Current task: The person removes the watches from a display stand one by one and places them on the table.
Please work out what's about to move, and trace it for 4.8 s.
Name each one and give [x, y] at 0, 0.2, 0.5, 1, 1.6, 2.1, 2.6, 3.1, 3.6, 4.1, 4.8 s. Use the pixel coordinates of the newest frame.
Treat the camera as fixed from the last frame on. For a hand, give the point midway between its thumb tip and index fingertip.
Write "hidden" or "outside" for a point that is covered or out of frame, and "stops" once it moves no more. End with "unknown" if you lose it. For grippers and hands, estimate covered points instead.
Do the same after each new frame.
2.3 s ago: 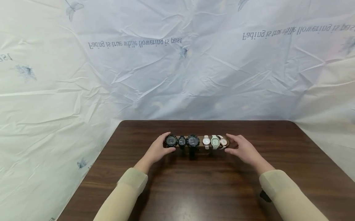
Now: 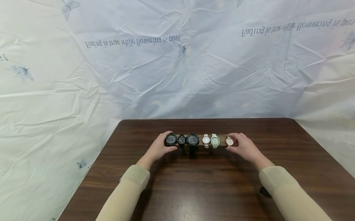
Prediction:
rose-gold watch with cream strap: [229, 142] [231, 144] [232, 146] [232, 153] [231, 160] [232, 162] [232, 165] [232, 167] stops
right hand: [229, 143] [231, 145] [232, 148] [233, 154] [232, 160] [235, 163] [238, 166] [239, 168] [239, 170] [239, 169] [239, 161]

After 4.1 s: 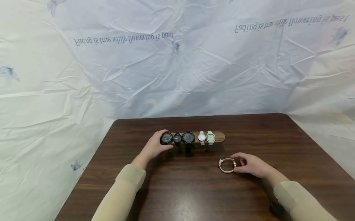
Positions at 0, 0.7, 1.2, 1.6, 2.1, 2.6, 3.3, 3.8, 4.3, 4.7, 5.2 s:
right hand: [235, 165] [234, 157] [233, 151] [227, 145] [219, 141] [216, 139] [215, 139] [212, 139] stops

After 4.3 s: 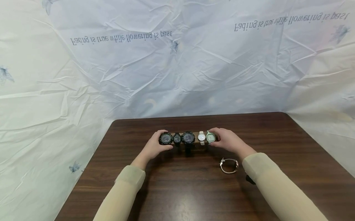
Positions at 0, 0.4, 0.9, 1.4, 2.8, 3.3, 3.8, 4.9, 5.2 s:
pale green digital watch: [211, 138] [211, 137] [212, 138] [213, 138] [219, 138] [222, 137] [223, 137] [229, 140] [229, 142]
right hand: [211, 139] [212, 139] [211, 139] [213, 139] [218, 139] [221, 139] [222, 138] [229, 142] [229, 145]

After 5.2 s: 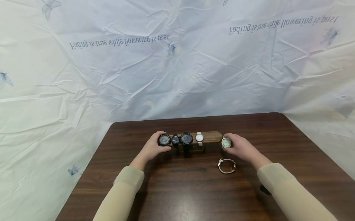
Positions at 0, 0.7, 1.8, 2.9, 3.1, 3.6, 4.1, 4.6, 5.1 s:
pale green digital watch: [226, 142] [225, 147] [210, 155] [203, 163] [203, 164] [202, 165] stops
right hand: [226, 145] [224, 149] [210, 157] [206, 164] [207, 165] [209, 166] [210, 168] stops

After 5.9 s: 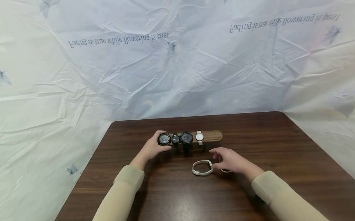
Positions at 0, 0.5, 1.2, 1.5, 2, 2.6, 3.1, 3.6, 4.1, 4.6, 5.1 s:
white round-faced watch: [200, 137] [200, 137] [200, 137] [200, 137] [199, 137] [199, 137] [200, 137] [205, 137] [209, 137] [215, 136] [219, 137]
right hand: [212, 160] [210, 152] [207, 143] [205, 140] [201, 138] [200, 139] [200, 139] [206, 138] [210, 138] [215, 138] [219, 138]

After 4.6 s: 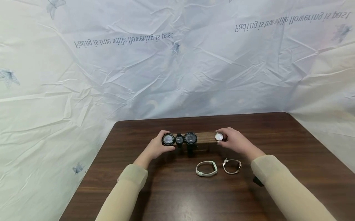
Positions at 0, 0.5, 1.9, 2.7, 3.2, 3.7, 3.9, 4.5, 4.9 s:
white round-faced watch: [219, 137] [223, 137] [226, 140] [216, 146] [203, 149] [192, 155] [187, 158] [182, 163] [181, 164]
right hand: [220, 138] [224, 138] [228, 144] [216, 148] [203, 151] [191, 158] [187, 160] [182, 166] [181, 167]

